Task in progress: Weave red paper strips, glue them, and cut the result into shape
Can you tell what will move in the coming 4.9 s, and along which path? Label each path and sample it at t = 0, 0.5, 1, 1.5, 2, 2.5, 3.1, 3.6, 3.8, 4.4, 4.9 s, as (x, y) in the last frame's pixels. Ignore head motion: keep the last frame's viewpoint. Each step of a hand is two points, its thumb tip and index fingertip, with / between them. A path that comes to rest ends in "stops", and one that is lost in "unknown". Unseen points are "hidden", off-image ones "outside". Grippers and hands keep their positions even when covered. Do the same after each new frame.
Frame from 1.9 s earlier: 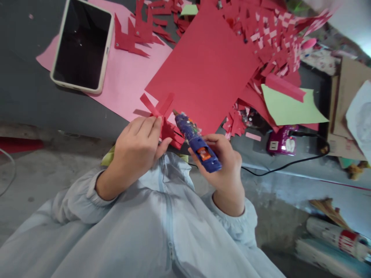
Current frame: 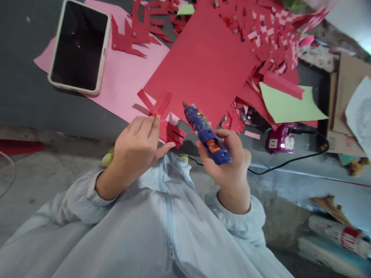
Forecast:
blue hot glue gun: (206, 135) (194, 138) (194, 139) (194, 137) (198, 140) (194, 139) (238, 131) (230, 139) (228, 139) (226, 140) (223, 140)
left hand: (175, 147)/(159, 117) (159, 138)/(160, 119) (159, 138)/(158, 119) (159, 138)/(159, 119) (160, 138)/(158, 118) (161, 138)/(158, 118) (154, 136)/(158, 125) (159, 136)/(162, 119) (159, 137)/(162, 119) (158, 137)/(162, 121) (166, 142)/(162, 120)
right hand: (198, 147)/(205, 137) (187, 150)/(200, 154) (186, 151)/(196, 153) (186, 150)/(194, 151) (186, 151)/(194, 152) (186, 152)/(196, 154) (213, 142)/(221, 146) (208, 147)/(216, 151) (208, 148)/(214, 151) (206, 148)/(210, 147) (204, 150)/(208, 146)

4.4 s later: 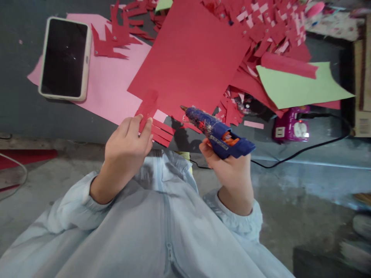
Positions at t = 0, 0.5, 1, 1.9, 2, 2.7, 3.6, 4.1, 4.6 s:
blue hot glue gun: (217, 134) (215, 134) (223, 135) (249, 137) (249, 135) (253, 118) (219, 132) (181, 149) (175, 154)
woven red paper strip piece: (150, 122) (150, 123) (148, 123) (156, 122) (160, 122) (190, 147) (150, 123) (145, 128) (145, 128)
left hand: (146, 137)/(150, 121) (156, 141)/(150, 120) (158, 147)/(157, 126) (149, 127)/(142, 101) (156, 128)/(143, 103) (183, 154)/(171, 124) (152, 116)/(152, 104) (188, 166)/(162, 173) (174, 170)/(154, 174)
right hand: (197, 144)/(203, 143) (195, 146)/(201, 142) (201, 144)/(209, 138) (221, 148)/(220, 145) unknown

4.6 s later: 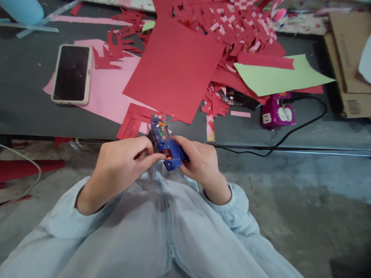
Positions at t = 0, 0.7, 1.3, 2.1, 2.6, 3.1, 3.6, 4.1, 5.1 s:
blue hot glue gun: (166, 144) (164, 148) (165, 150) (224, 127) (213, 122) (212, 120) (210, 120) (189, 122) (170, 121)
woven red paper strip piece: (134, 118) (134, 118) (134, 118) (134, 116) (137, 116) (137, 115) (138, 115) (138, 113) (128, 109)
left hand: (163, 154)/(147, 160) (162, 160)/(144, 176) (163, 162)/(144, 177) (141, 139)/(140, 144) (144, 131)/(144, 121) (144, 132)/(145, 119) (143, 132)/(143, 117) (143, 128)/(141, 113) (142, 129)/(139, 111)
right hand: (173, 154)/(168, 140) (181, 155)/(169, 139) (178, 159)/(168, 141) (203, 145)/(196, 137) (198, 142)/(193, 135) (198, 138)/(188, 131) (194, 138)/(187, 135) (187, 133)/(177, 136) (163, 130)/(169, 145)

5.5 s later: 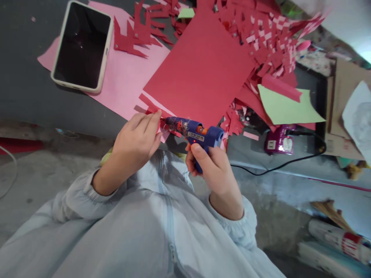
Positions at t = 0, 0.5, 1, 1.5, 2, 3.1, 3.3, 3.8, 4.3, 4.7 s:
blue hot glue gun: (196, 133) (196, 131) (256, 124) (246, 129) (244, 130) (241, 132) (234, 129) (207, 113) (199, 117) (195, 119)
woven red paper strip piece: (151, 110) (150, 109) (159, 119) (159, 117) (159, 117) (159, 117) stops
left hand: (160, 133)/(160, 112) (160, 134)/(160, 112) (150, 132)/(160, 119) (155, 132)/(165, 118) (155, 133)/(165, 119) (167, 144)/(172, 124) (169, 146)/(171, 127) (168, 148)/(171, 129) (164, 149)/(171, 131) (165, 146)/(174, 121)
right hand: (190, 143)/(187, 157) (192, 141)/(186, 151) (250, 138)/(223, 138) (238, 140)/(217, 140) (237, 141)/(217, 140) (232, 143)/(213, 147) (204, 139)/(207, 139) (191, 131)/(202, 120) (188, 132)/(196, 124) (187, 134)/(193, 125)

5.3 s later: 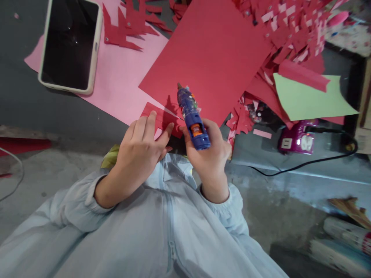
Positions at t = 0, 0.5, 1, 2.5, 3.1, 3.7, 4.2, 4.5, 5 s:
blue hot glue gun: (192, 119) (193, 117) (251, 120) (261, 140) (267, 146) stops
woven red paper strip piece: (159, 120) (161, 119) (159, 118) (156, 112) (156, 119) (156, 142) (149, 146) (135, 137) (134, 139)
left hand: (164, 146)/(169, 124) (167, 142)/(158, 117) (167, 142)/(157, 115) (160, 122)/(142, 96) (153, 117)/(147, 82) (158, 142)/(157, 127) (147, 144)/(147, 133) (132, 133)/(130, 120) (131, 135)/(129, 121)
right hand: (186, 134)/(193, 125) (185, 132)/(192, 124) (223, 135)/(238, 127) (252, 148)/(269, 140) (230, 147)/(219, 140) (205, 145)/(198, 132) (197, 151)/(194, 153) (230, 149)/(219, 135) (215, 157)/(211, 153)

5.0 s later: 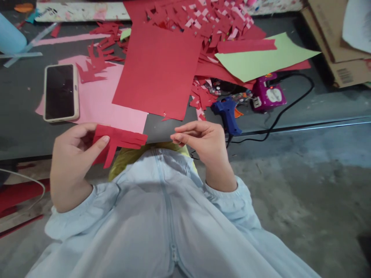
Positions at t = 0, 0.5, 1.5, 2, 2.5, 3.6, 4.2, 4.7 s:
woven red paper strip piece: (112, 140) (116, 140) (152, 148) (149, 152) (164, 173) (158, 161) (154, 150) (150, 148)
left hand: (108, 137)/(106, 128) (113, 137)/(111, 130) (150, 144)/(151, 138) (148, 149)/(147, 142) (162, 170)/(183, 148) (155, 160)/(167, 128) (151, 147)/(147, 122) (149, 144)/(144, 122)
right hand: (173, 133)/(177, 133) (213, 101)/(178, 91) (181, 122)/(171, 126) (211, 107)/(174, 100) (220, 107)/(175, 97) (208, 116)/(170, 117) (161, 148)/(162, 150) (161, 141)/(161, 140)

